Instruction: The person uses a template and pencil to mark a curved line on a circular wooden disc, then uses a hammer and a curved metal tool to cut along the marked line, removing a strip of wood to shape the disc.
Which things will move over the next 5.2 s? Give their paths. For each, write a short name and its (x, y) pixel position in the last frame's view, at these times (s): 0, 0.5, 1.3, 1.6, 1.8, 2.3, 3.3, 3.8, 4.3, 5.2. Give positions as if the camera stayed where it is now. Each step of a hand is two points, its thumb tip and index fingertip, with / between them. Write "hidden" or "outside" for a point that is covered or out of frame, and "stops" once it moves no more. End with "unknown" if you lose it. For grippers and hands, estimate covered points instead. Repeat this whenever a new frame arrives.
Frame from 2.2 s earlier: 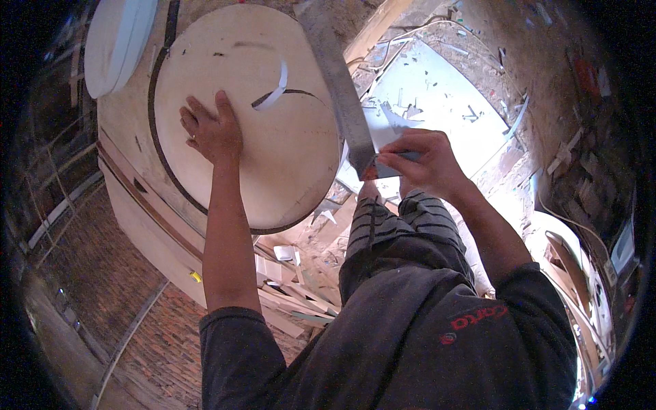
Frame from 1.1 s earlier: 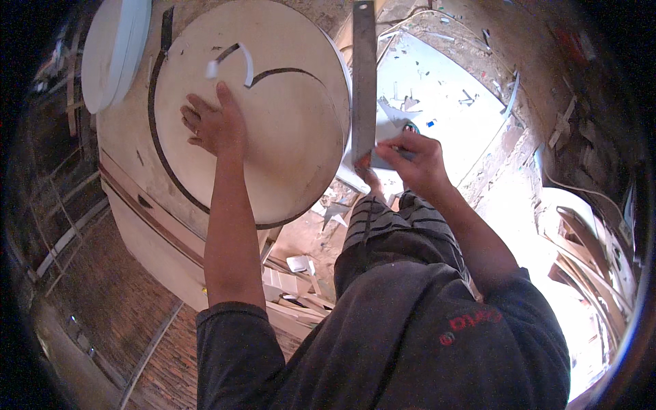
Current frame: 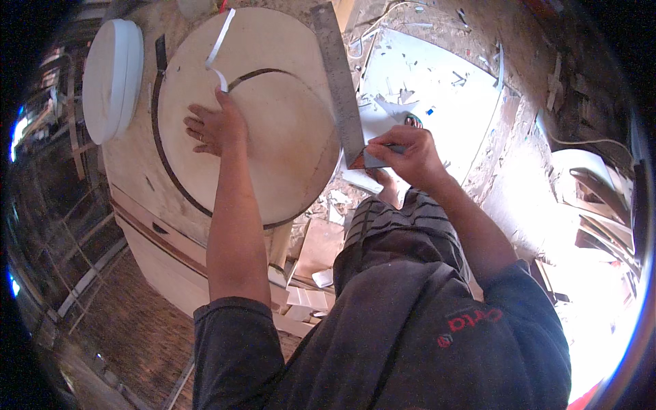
metal try square with blue handle: (343, 100) (343, 118) (314, 127) (350, 96) (339, 145) (339, 156) (316, 162) (292, 156) (426, 196) outside
right hand: (376, 153)/(378, 148) (369, 164)/(371, 159) (352, 166)/(356, 161) (382, 139)/(384, 134) (366, 187)/(370, 183) (353, 201)/(356, 195) (333, 207)/(336, 203) (338, 189)/(340, 183) (469, 218)/(474, 213) outside

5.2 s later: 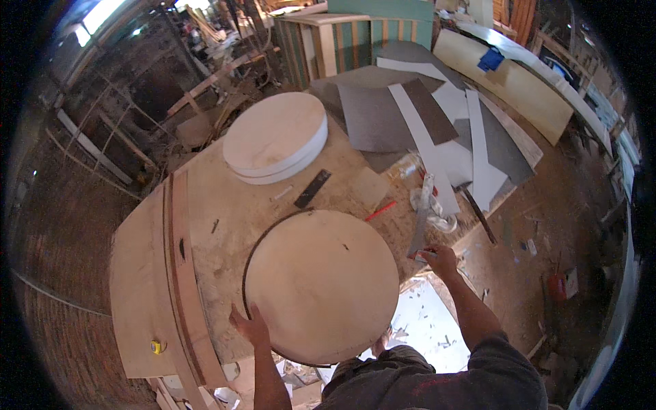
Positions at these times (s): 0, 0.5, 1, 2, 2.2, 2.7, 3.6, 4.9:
large round wooden disc with dark edge banding: (322, 286) (326, 286) (327, 284) (308, 290) (300, 295) (322, 294) (330, 287) (330, 287)
metal try square with blue handle: (420, 225) (411, 218) (411, 218) (411, 218) (411, 218) (411, 218) (411, 218) (427, 300)
left hand: (253, 305)/(232, 305) (259, 289)/(259, 293) (270, 286)/(269, 284) (246, 315)/(254, 318) (248, 341)/(257, 337) (296, 357)/(302, 351) (314, 362)/(320, 369) (333, 263)/(310, 244)
right hand: (422, 257)/(428, 249) (399, 304)/(412, 297) (392, 299)/(405, 294) (380, 304)/(384, 283) (369, 290)/(366, 269) (363, 251)/(361, 245) (412, 250)/(415, 234) (416, 340)/(415, 335)

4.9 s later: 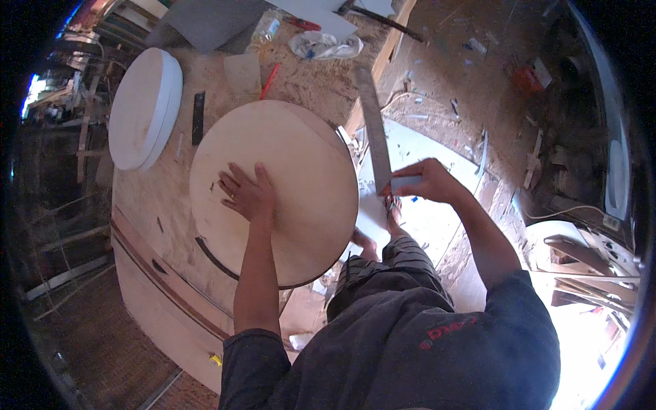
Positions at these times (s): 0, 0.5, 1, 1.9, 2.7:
metal try square with blue handle: (375, 138) (350, 136) (346, 128) (341, 126) (339, 135)
right hand: (397, 191)/(393, 184) (384, 184)/(376, 170) (382, 182)/(372, 169) (381, 173)/(373, 163) (383, 178)/(375, 168)

